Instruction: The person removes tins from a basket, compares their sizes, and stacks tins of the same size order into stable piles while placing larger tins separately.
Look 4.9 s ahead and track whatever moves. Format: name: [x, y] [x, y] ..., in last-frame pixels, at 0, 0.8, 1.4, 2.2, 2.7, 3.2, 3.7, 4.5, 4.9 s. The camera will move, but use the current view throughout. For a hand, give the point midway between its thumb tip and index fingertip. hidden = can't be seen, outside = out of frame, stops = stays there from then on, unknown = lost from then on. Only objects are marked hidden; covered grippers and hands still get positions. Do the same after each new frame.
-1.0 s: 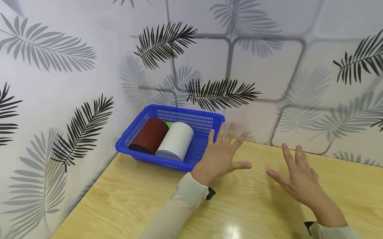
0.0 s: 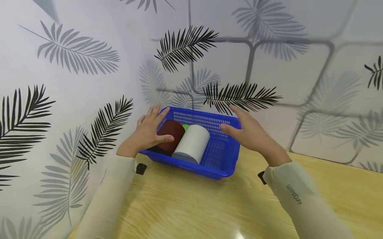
large white tin: [191, 144] [190, 146] [195, 146] [212, 114] [226, 117] [252, 130] [279, 138] [355, 171] [363, 172]
left hand: [175, 123] [160, 133] [161, 132] [162, 132] [162, 132] [160, 134] stops
right hand: [223, 115] [196, 123] [198, 132] [222, 102] [235, 104] [254, 125] [276, 134] [349, 158] [359, 161]

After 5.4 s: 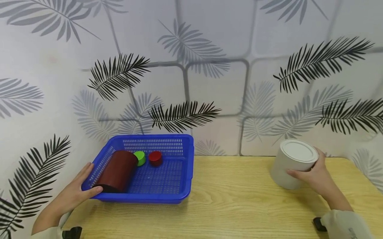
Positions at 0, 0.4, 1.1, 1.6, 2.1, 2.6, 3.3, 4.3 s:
right hand: [292, 154] [292, 156] [291, 148] [247, 145] [193, 141] [157, 137] [143, 154] [137, 154]

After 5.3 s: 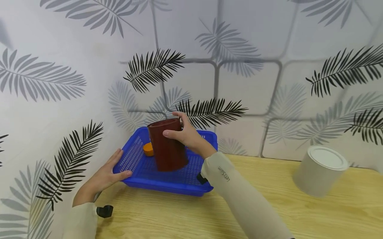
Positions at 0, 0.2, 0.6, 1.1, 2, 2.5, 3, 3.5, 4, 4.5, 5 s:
large dark brown tin: [168, 145] [178, 145] [207, 144] [216, 145] [288, 188] [331, 210] [335, 213] [338, 212] stops
right hand: [172, 122] [183, 121] [208, 128] [218, 136] [285, 175] [329, 198] [334, 203] [335, 179] [273, 165] [231, 153] [197, 138]

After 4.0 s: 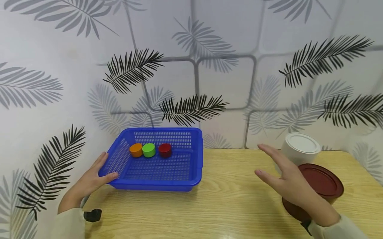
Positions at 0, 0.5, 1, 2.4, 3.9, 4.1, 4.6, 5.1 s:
small red tin: [165, 150] [165, 150] [165, 150] [164, 150] [161, 140] [169, 135] [196, 143] [219, 149]
right hand: [253, 154] [214, 146] [181, 134] [165, 143] [162, 139] [171, 134] [194, 140] [216, 146]

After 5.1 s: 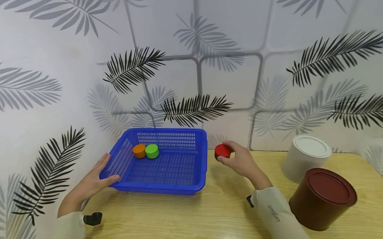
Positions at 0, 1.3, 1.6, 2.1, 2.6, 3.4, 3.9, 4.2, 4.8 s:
small red tin: [223, 152] [238, 163] stops
small green tin: [152, 151] [152, 151] [152, 151] [152, 151] [152, 151] [152, 151] [158, 155] [155, 151] [174, 132]
right hand: [219, 148] [231, 142] [209, 128] [173, 130] [173, 126] [159, 144] [161, 151] [159, 148] [174, 129]

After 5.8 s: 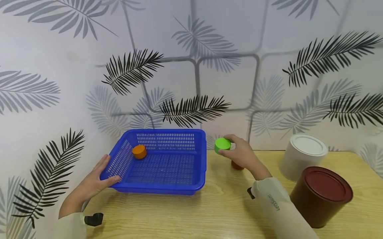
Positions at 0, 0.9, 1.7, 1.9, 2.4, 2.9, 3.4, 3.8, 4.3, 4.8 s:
small green tin: [223, 145] [240, 155] stops
small orange tin: [139, 152] [139, 152] [139, 152] [139, 152] [139, 152] [139, 152] [139, 152] [139, 152] [147, 157] [149, 146]
right hand: [220, 142] [236, 150] [231, 140] [219, 134] [179, 122] [159, 128] [149, 140] [147, 150] [151, 154] [153, 144]

